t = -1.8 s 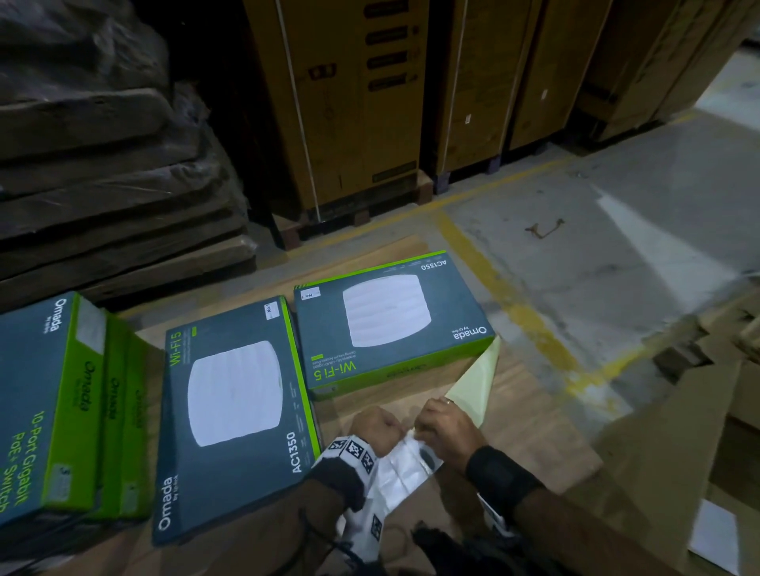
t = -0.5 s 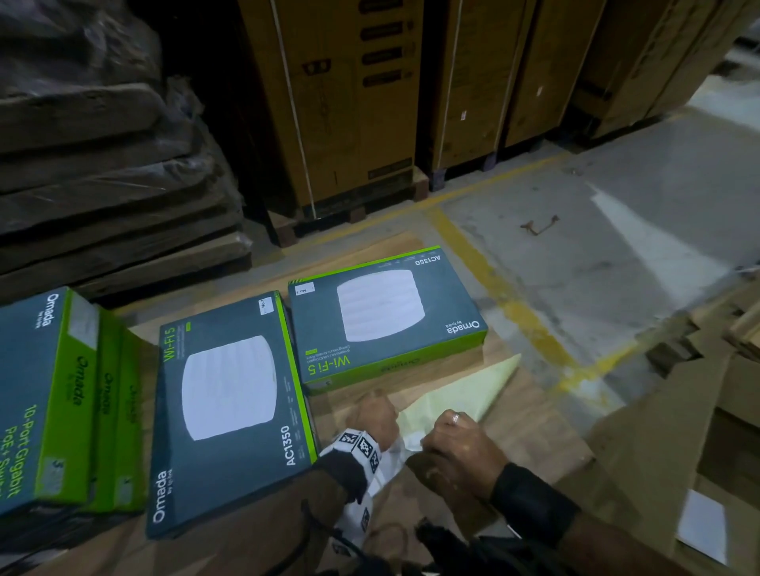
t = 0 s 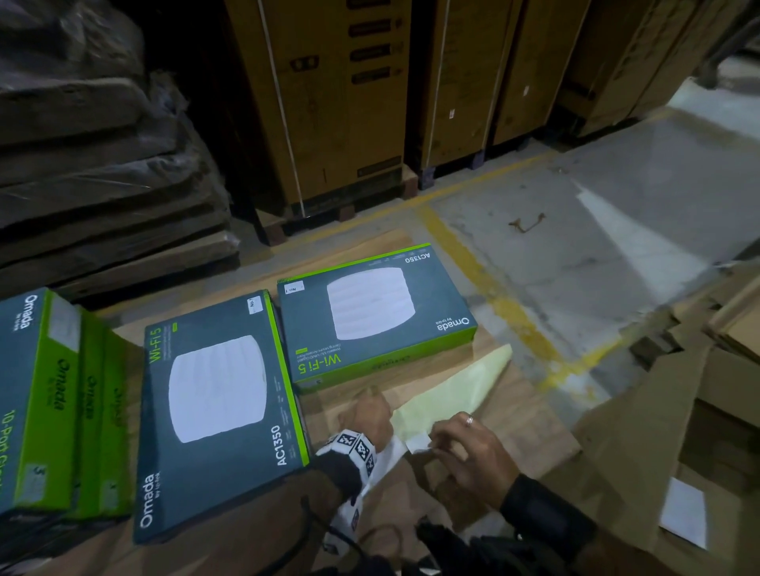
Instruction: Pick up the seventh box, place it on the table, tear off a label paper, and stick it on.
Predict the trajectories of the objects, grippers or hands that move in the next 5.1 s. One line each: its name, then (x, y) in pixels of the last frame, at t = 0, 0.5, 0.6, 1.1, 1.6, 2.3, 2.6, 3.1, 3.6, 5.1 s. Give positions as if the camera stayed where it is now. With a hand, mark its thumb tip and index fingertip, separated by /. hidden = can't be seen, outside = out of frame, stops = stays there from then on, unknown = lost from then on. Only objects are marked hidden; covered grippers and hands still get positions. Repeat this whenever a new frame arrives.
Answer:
teal Omada Wi-Fi 5 box: (216, 406) (216, 406) (216, 406) (216, 406) (216, 406) (221, 405) (207, 414) (158, 428) (34, 455) outside
pale yellow label backing strip: (425, 416) (446, 420) (446, 422) (444, 435) (380, 510) outside stops
small white label: (418, 443) (428, 446) (429, 450) (444, 464) (403, 423) (290, 453) (286, 456) (287, 389) (252, 318) (48, 405)
left hand: (379, 416)/(379, 409) (411, 447)/(422, 433) (413, 448)/(422, 437) (410, 454)/(424, 430) (388, 439)/(391, 432) (169, 512)/(137, 508) (179, 503)/(151, 494) (122, 496)/(68, 480) outside (28, 387)/(29, 362)
right hand: (436, 451)/(432, 439) (440, 442)/(428, 416) (442, 447)/(430, 419) (460, 460)/(445, 426) (410, 425)/(418, 383) (295, 451)/(305, 446) (286, 457)/(294, 454) (288, 392)/(288, 395) (248, 325)/(250, 323) (36, 424)/(49, 383)

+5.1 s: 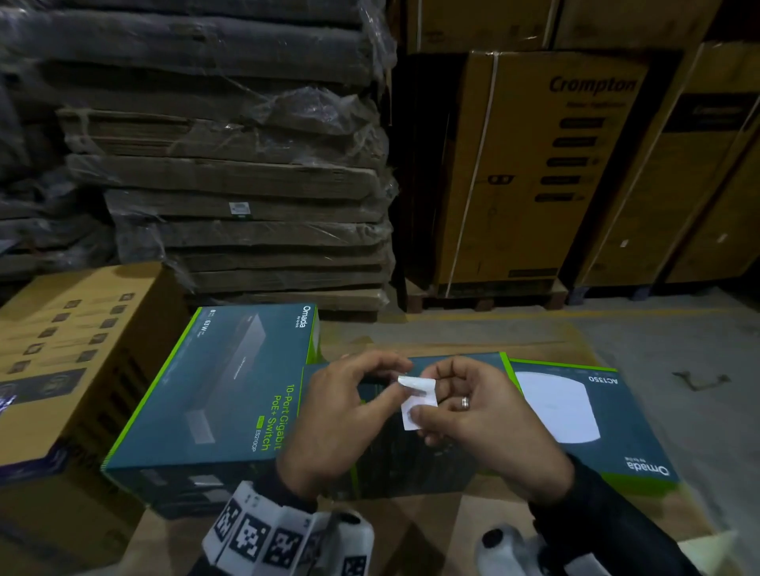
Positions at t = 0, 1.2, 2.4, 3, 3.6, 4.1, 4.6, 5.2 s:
teal Omada Wi-Fi 5 box: (398, 439) (398, 439) (398, 439) (416, 416) (418, 412) (406, 427) (411, 428) (415, 433)
left hand: (410, 384)/(415, 368) (419, 360)/(414, 365) (417, 365)/(412, 369) (415, 365)/(397, 327) (411, 363)/(397, 352) (405, 392)/(409, 367) (407, 418)/(401, 373) (400, 428)/(400, 377)
right hand: (408, 411)/(416, 386) (421, 413)/(458, 406) (418, 412)/(453, 407) (416, 412)/(451, 413) (417, 416)/(464, 413) (412, 412)/(423, 377) (427, 413)/(429, 377) (431, 418)/(429, 379)

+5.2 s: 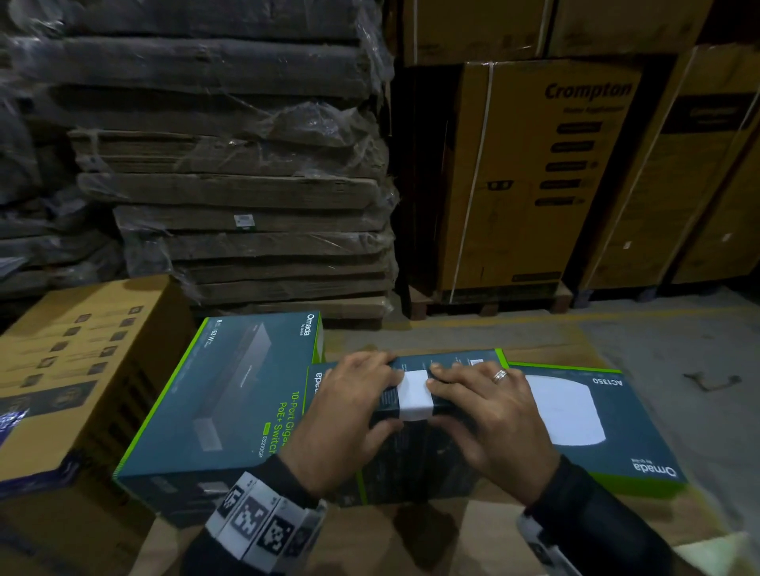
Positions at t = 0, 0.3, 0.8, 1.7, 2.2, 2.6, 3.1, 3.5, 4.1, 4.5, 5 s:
teal Omada Wi-Fi 5 box: (413, 430) (413, 431) (411, 435) (421, 441) (404, 468) (392, 476) (457, 459) (470, 460) (466, 454) (457, 429) (442, 438)
small white label: (414, 395) (413, 397) (416, 406) (416, 408) (328, 427) hidden hidden hidden hidden hidden hidden
left hand: (403, 431)/(402, 380) (404, 431)/(402, 371) (406, 436)/(400, 367) (410, 439)/(403, 366) (370, 463)/(357, 370) (387, 468)/(385, 351) (408, 482)/(413, 385) (390, 472)/(389, 393) (461, 472)/(468, 402) (418, 447)/(424, 388) (414, 472)/(398, 391)
right hand: (433, 420)/(431, 382) (421, 418)/(420, 381) (421, 419)/(422, 382) (468, 471)/(479, 399) (440, 482)/(444, 393) (402, 495)/(404, 391) (511, 523)/(510, 420) (560, 512)/(561, 441) (517, 506)/(522, 433) (571, 499)/(574, 404) (487, 483)/(479, 417)

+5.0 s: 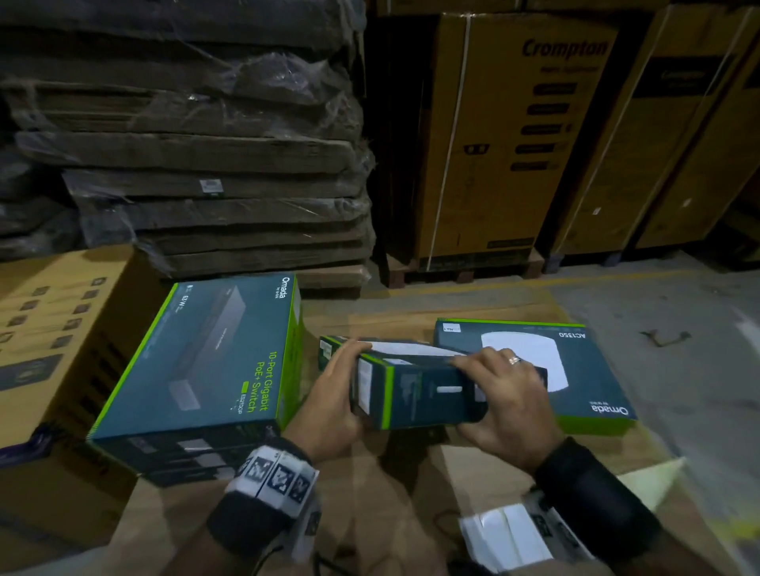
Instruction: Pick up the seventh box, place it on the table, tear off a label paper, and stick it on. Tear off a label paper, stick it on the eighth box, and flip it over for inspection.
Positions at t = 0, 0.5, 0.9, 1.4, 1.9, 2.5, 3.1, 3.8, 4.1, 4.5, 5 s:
teal Omada Wi-Fi 5 box: (416, 386) (391, 379) (392, 374) (382, 373) (377, 387) stops
pale yellow label backing strip: (568, 513) (568, 513) (568, 513) (568, 513) (568, 513) (568, 513) (568, 513) (592, 517) (597, 516) (598, 516) (583, 501)
left hand: (390, 419)/(373, 344) (365, 453)/(343, 386) (361, 434)/(350, 390) (324, 418)/(317, 402) (314, 448)/(314, 439) (322, 442)/(317, 432) (431, 463)/(434, 454) (517, 547)/(501, 498) (523, 543)/(507, 504) (520, 511)/(521, 506) (522, 507)/(522, 505)
right hand: (457, 423)/(451, 365) (401, 450)/(389, 395) (396, 442)/(452, 371) (448, 396)/(456, 386) (442, 421)/(438, 417) (439, 428)/(438, 427) (514, 464)/(512, 461) (549, 538)/(552, 503) (548, 540)/(541, 500) (547, 536)/(539, 499) (540, 524)/(536, 511)

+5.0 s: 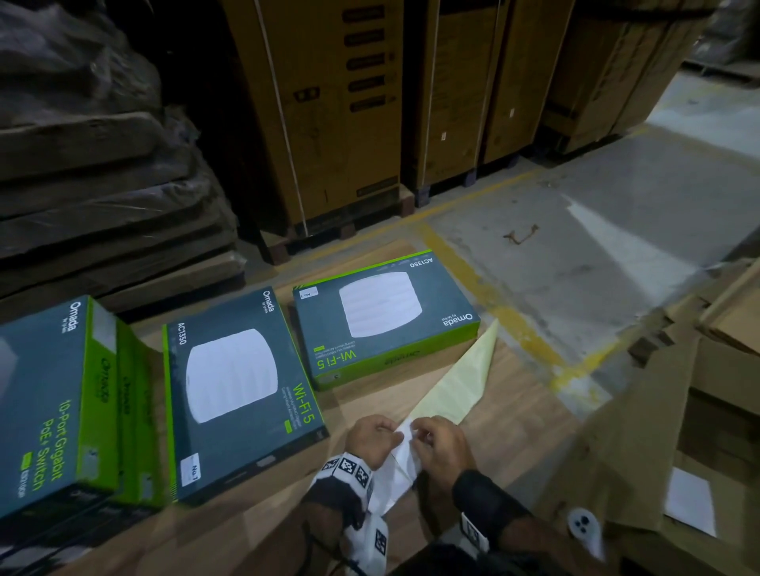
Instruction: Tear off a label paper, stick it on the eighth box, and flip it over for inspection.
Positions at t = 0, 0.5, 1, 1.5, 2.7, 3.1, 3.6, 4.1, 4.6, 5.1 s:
left hand: (401, 436)/(399, 436) (397, 441)/(404, 440) (394, 433)/(397, 433) (384, 428)/(388, 429) (376, 430)/(380, 432) (376, 425)/(384, 421) (379, 431)/(392, 424) (383, 435)/(386, 429) (381, 432)/(389, 429) (380, 429)/(390, 427)
right hand: (416, 444)/(413, 434) (403, 435)/(407, 442) (404, 435)/(408, 446) (412, 436)/(413, 443) (407, 429)/(409, 438) (412, 430)/(416, 429) (405, 434)/(397, 432) (400, 444)/(390, 439) (403, 448)/(409, 452) (421, 460)/(424, 459)

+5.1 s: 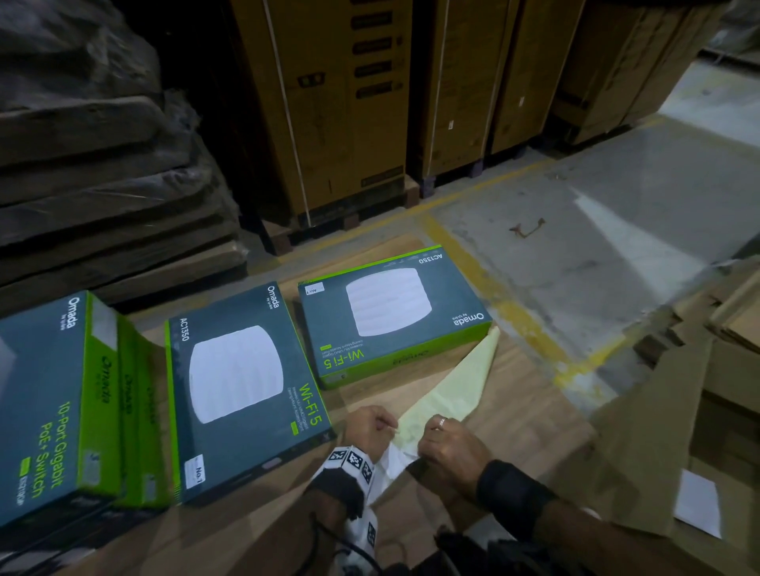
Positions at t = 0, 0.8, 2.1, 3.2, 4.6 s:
teal Omada Wi-Fi 5 box: (242, 388) (242, 388) (242, 388) (247, 384) (207, 372)
pale yellow label backing strip: (427, 416) (437, 425) (427, 434) outside outside
small white label: (408, 450) (419, 460) (421, 414) (311, 421) (240, 310)
left hand: (388, 430)/(399, 429) (391, 430)/(401, 429) (388, 429)/(392, 418) (211, 486)/(173, 479) (57, 416)/(8, 408)
right hand: (429, 463)/(433, 463) (413, 460)/(446, 477) (421, 425)/(422, 405) (310, 423)/(324, 422) (233, 335)/(264, 313)

